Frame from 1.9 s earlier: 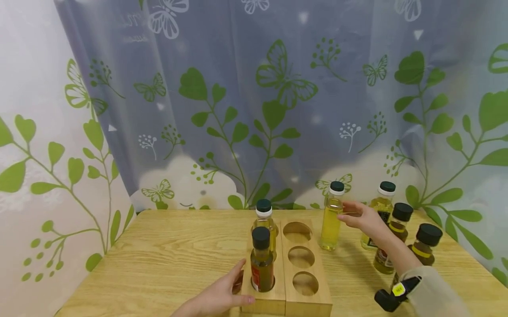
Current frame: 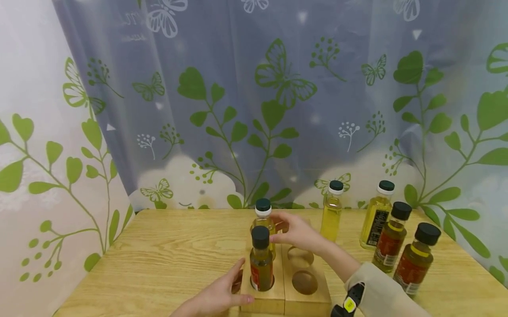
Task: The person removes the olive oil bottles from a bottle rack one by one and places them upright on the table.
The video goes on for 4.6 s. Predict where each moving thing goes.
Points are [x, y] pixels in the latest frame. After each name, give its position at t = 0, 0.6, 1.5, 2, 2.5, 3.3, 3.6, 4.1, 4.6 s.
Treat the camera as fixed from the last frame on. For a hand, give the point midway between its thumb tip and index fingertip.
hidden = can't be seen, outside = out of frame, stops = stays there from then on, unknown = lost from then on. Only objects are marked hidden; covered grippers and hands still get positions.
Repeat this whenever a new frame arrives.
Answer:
yellow oil bottle with green and white cap: [266, 229] [266, 229] [272, 220] [287, 217] [316, 214] [343, 225] [340, 232] [338, 238] [338, 239]
right hand: [266, 224] [264, 224] [274, 210] [292, 202] [321, 198] [343, 208] [341, 214] [338, 221] [339, 221]

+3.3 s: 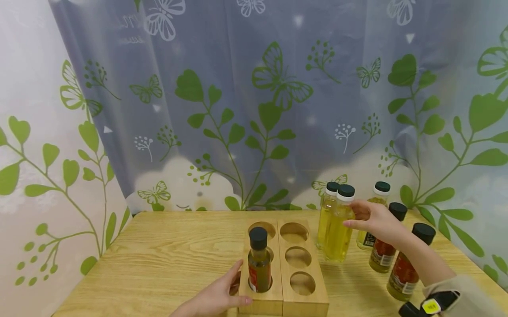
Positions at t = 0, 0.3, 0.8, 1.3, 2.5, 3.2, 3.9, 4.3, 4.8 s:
yellow oil bottle with green and white cap: [340, 225] [337, 233] [335, 239] stops
right hand: [340, 209] [338, 215] [335, 222] [336, 222] [340, 230] [298, 237] [264, 248] [257, 253] [256, 254]

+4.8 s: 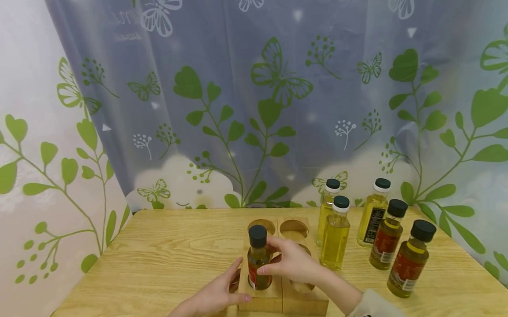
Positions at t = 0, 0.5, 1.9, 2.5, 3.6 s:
dark olive oil bottle with red label and black cap: [259, 261] [260, 258] [315, 238] [345, 247] [350, 267]
right hand: [255, 252] [257, 250] [313, 223] [343, 234] [346, 255]

